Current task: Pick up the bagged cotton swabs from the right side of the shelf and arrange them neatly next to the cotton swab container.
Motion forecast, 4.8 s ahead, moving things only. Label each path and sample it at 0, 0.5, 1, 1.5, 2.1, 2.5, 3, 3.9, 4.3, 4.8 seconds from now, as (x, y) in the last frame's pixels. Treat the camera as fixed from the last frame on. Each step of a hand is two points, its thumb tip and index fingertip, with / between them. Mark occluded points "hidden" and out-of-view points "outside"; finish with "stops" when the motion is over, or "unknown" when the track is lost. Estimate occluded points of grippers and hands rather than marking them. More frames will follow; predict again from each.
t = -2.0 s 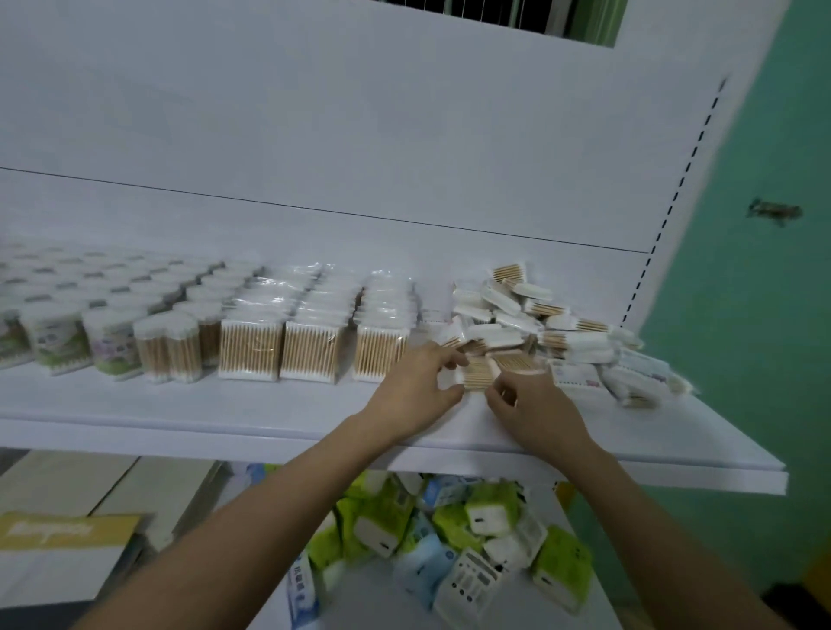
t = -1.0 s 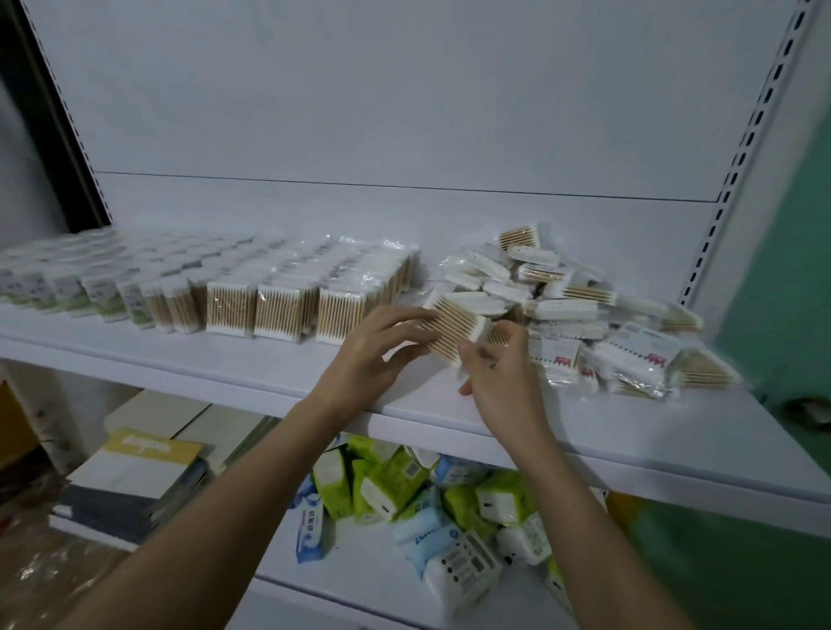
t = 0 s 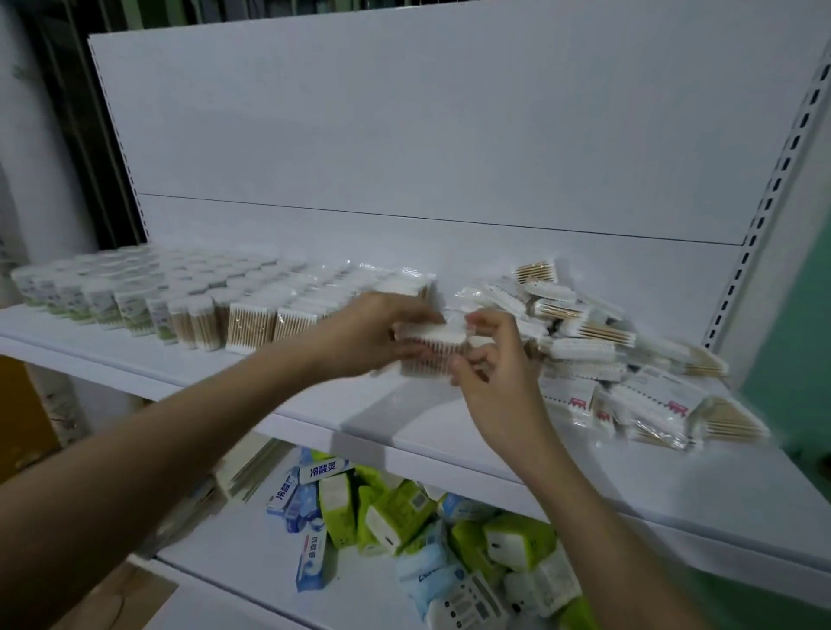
bag of cotton swabs: (432, 348) (420, 235) (440, 281) (442, 297) stops
bag of cotton swabs: (569, 396) (569, 396) (569, 396) (569, 396) (569, 396) (569, 396) (565, 398) (542, 385) (446, 275) (438, 264)
left hand: (425, 346)/(442, 314) (413, 226)/(413, 212) (440, 265)/(445, 258) (446, 275)/(452, 275) (465, 251)/(471, 251) (552, 382)/(553, 369) (539, 400)/(558, 383) (534, 363)/(536, 352) (432, 263)/(440, 245) (434, 247)/(439, 234)
right hand: (451, 351)/(462, 321) (445, 289)/(450, 291) (436, 317)/(449, 328) (441, 315)/(456, 327) (463, 256)/(455, 270) (580, 321)/(570, 333) (589, 441)/(607, 458) (574, 400)/(567, 392) (494, 297)/(496, 297) (441, 298)/(453, 298)

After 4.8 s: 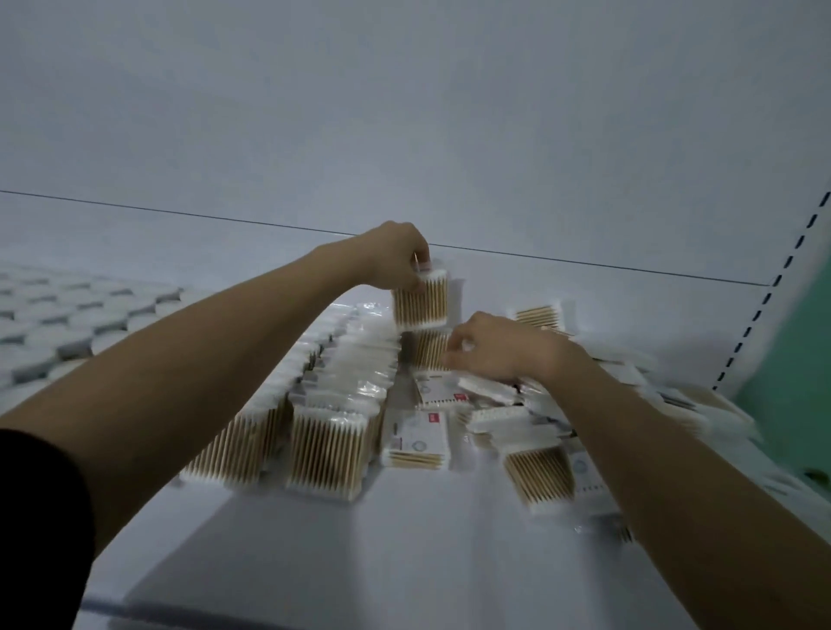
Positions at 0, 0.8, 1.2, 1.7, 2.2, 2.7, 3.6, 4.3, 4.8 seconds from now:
bag of cotton swabs: (421, 300) (430, 334) (427, 360) (444, 367) (444, 367) (444, 367) (444, 367) (444, 367) hidden
bag of cotton swabs: (539, 475) (539, 475) (539, 475) (539, 475) (547, 501) (522, 505) (507, 473) (420, 316) (426, 353)
left hand: (422, 282)/(425, 263) (434, 318)/(435, 305) (434, 332)/(443, 319) (479, 355)/(485, 351) (588, 580)/(581, 525) (506, 522)/(531, 525) (520, 465)/(499, 427) (426, 298)/(436, 277) (434, 332)/(442, 313)
right hand: (439, 357)/(448, 350) (440, 395)/(435, 381) (435, 402)/(437, 375) (509, 348)/(501, 367) (612, 613)/outside (664, 540)/(641, 553) (580, 520)/(577, 471) (442, 371)/(446, 360) (428, 415)/(424, 388)

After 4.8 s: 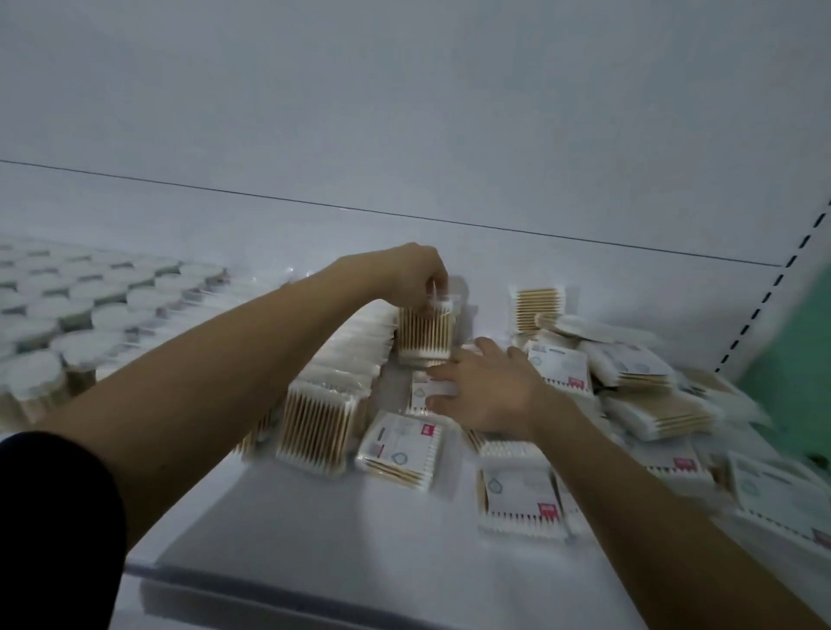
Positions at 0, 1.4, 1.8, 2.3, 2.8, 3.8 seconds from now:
bag of cotton swabs: (426, 331) (443, 360) (443, 360) (443, 360) (443, 360) hidden
bag of cotton swabs: (401, 449) (401, 449) (428, 454) (431, 473) (399, 508) (398, 365)
left hand: (433, 310)/(442, 291) (496, 334)/(502, 327) (440, 486)/(433, 451) (446, 523)/(421, 493) (376, 488)/(379, 504) (387, 333)/(391, 314)
right hand: (424, 393)/(422, 367) (552, 365)/(544, 388) (512, 529)/(513, 566) (515, 517)/(502, 542) (497, 537)/(488, 506) (499, 389)/(483, 394)

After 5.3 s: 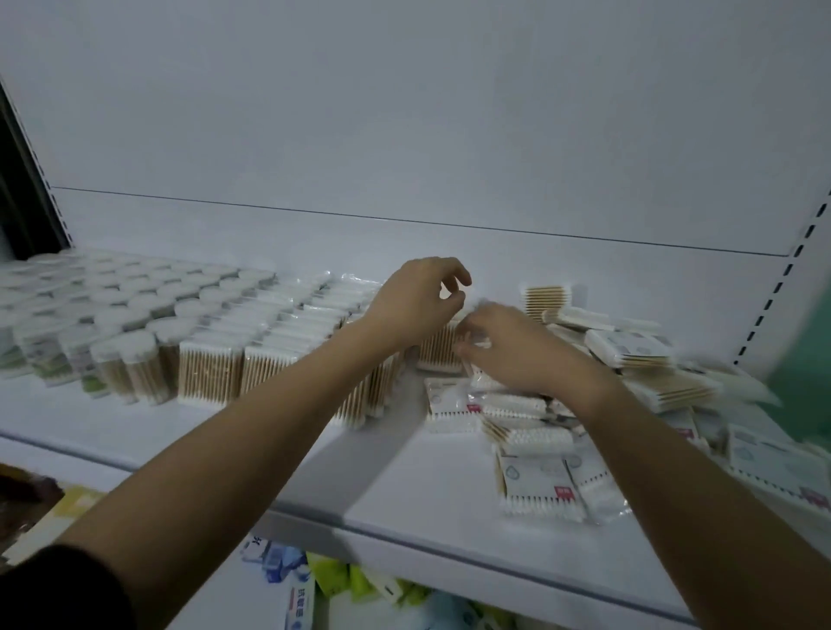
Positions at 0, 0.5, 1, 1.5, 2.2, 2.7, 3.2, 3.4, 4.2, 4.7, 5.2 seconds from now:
bag of cotton swabs: (539, 485) (542, 498) (532, 489) (515, 496) (548, 514) (450, 323) (441, 321) (443, 327) (446, 366) stops
bag of cotton swabs: (535, 440) (535, 440) (535, 440) (535, 440) (535, 440) (535, 440) (535, 440) (535, 440) (535, 440) (545, 538) (554, 586)
left hand: (459, 290)/(468, 282) (532, 525)/(535, 488) (500, 475)/(515, 464) (470, 442)/(475, 451) (524, 507)/(527, 476) (438, 307)/(432, 286) (435, 296)/(441, 288) (435, 296)/(444, 290) (460, 309)/(469, 299) (560, 553)/(548, 504) (519, 608)/(538, 571)
right hand: (452, 342)/(456, 337) (579, 452)/(574, 463) (622, 508)/(608, 509) (576, 525)/(555, 522) (602, 557)/(600, 585) (500, 404)/(491, 408) (428, 395)/(438, 371) (434, 406)/(450, 384) (469, 374)/(469, 339) (603, 517)/(595, 527) (663, 612)/(641, 594)

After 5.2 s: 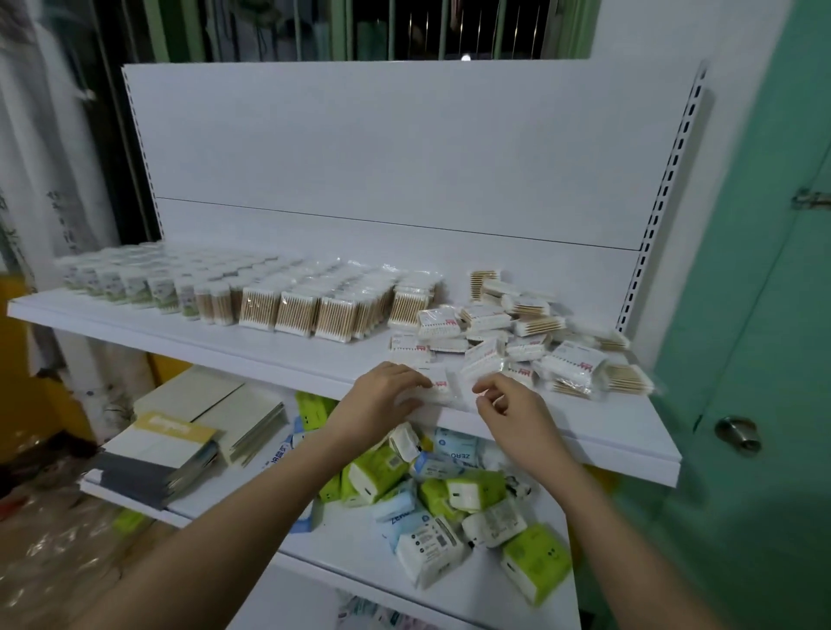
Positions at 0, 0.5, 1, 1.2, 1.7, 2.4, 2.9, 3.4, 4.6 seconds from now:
bag of cotton swabs: (428, 383) (428, 356) (395, 302) (389, 276) (402, 296) (403, 312) (394, 306) stops
bag of cotton swabs: (409, 346) (409, 346) (409, 346) (409, 346) (409, 346) (409, 346) (409, 346) (405, 349) (391, 352)
left hand: (416, 404)/(426, 385) (414, 333)/(420, 332) (390, 290)/(393, 278) (386, 261)/(392, 252) (402, 278)/(413, 274) (402, 299)/(418, 287) (408, 279)/(416, 264) (417, 366)/(406, 332) (386, 334)/(391, 329)
right hand: (480, 397)/(472, 391) (452, 368)/(449, 354) (415, 318)/(417, 315) (425, 300)/(423, 303) (390, 335)/(404, 333) (391, 342)/(407, 338) (400, 312)/(410, 303) (413, 352)/(416, 368) (405, 354)/(404, 365)

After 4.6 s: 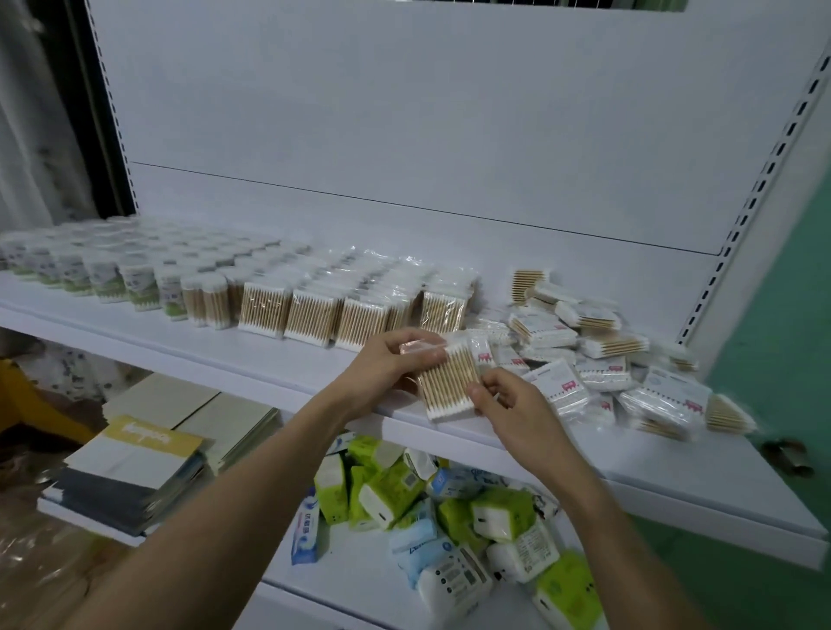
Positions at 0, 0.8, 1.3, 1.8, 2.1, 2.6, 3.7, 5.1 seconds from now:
bag of cotton swabs: (448, 379) (442, 302) (439, 321) (440, 317) (440, 317) (440, 317) hidden hidden
bag of cotton swabs: (479, 351) (459, 356) (450, 378) (460, 378) (457, 383) (454, 361) (458, 351) (440, 326)
left hand: (444, 356)/(447, 348) (443, 287)/(450, 273) (433, 294)/(447, 293) (464, 349)/(469, 340) (467, 406)/(467, 366) (458, 365)/(458, 356) (449, 332)/(453, 318) (517, 367)/(515, 347)
right hand: (468, 383)/(467, 397) (442, 368)/(445, 346) (426, 375)/(434, 364) (483, 350)/(480, 359) (498, 399)/(495, 406) (493, 397)/(491, 388) (482, 368)/(474, 361) (568, 368)/(559, 362)

